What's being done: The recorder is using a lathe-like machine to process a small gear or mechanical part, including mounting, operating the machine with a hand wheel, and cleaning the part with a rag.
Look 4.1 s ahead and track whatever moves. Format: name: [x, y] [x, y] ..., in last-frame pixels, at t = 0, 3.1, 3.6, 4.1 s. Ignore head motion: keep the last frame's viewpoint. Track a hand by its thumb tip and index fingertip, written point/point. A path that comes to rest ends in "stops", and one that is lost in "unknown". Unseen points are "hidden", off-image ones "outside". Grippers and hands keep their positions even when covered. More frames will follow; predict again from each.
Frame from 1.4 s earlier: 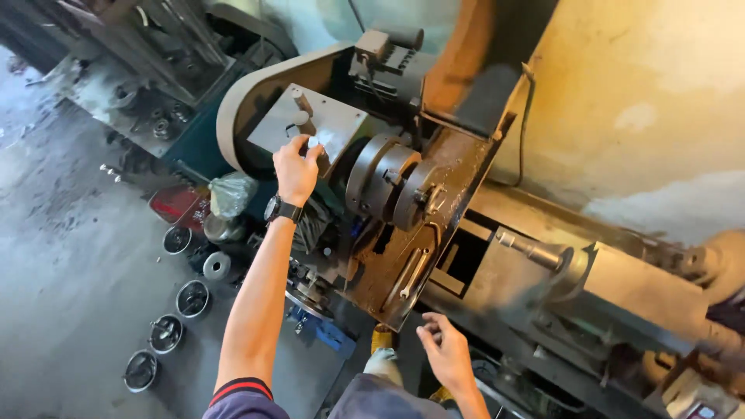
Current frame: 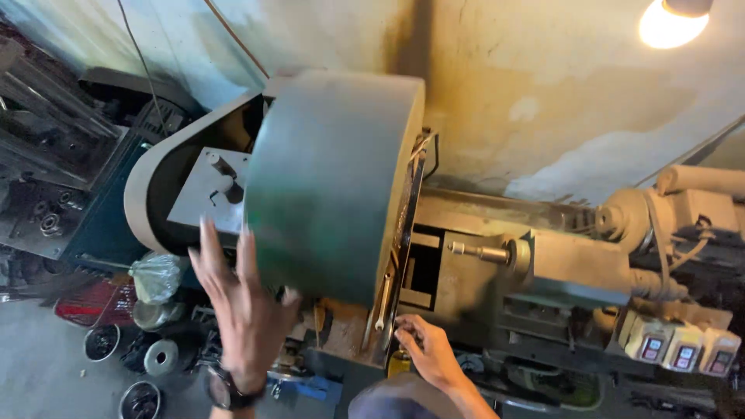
curved grey-green chuck guard: [332, 186] [406, 209] stops
metal hand wheel with black handle: [538, 407] [540, 377] [548, 372] [548, 372]
grinding spindle carriage with motor and switches: [580, 270] [513, 237] [493, 223] [493, 223]
left hand: [295, 279]/[249, 227] [524, 381]/[524, 369] [565, 303]/[554, 270] [563, 287]/[558, 265]

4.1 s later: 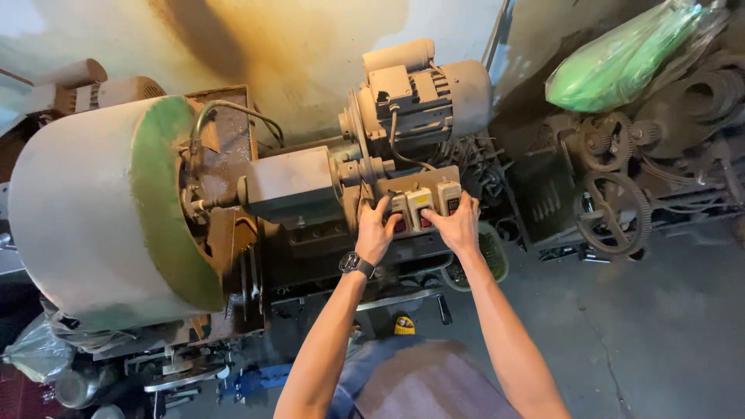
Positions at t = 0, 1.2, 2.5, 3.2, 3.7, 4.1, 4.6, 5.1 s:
metal hand wheel with black handle: [398, 299] [398, 299] [388, 301] stops
left hand: [398, 216]/[388, 197] [361, 252]/[355, 235] [347, 223]/[337, 186] [339, 226]/[329, 191] [348, 225]/[336, 188] stops
right hand: [424, 215]/[454, 192] [463, 277]/[466, 277] [427, 311]/[438, 310] [370, 324]/[371, 329] [437, 306]/[445, 310] [360, 321]/[364, 330] [419, 309]/[422, 314] [419, 313]/[424, 317]

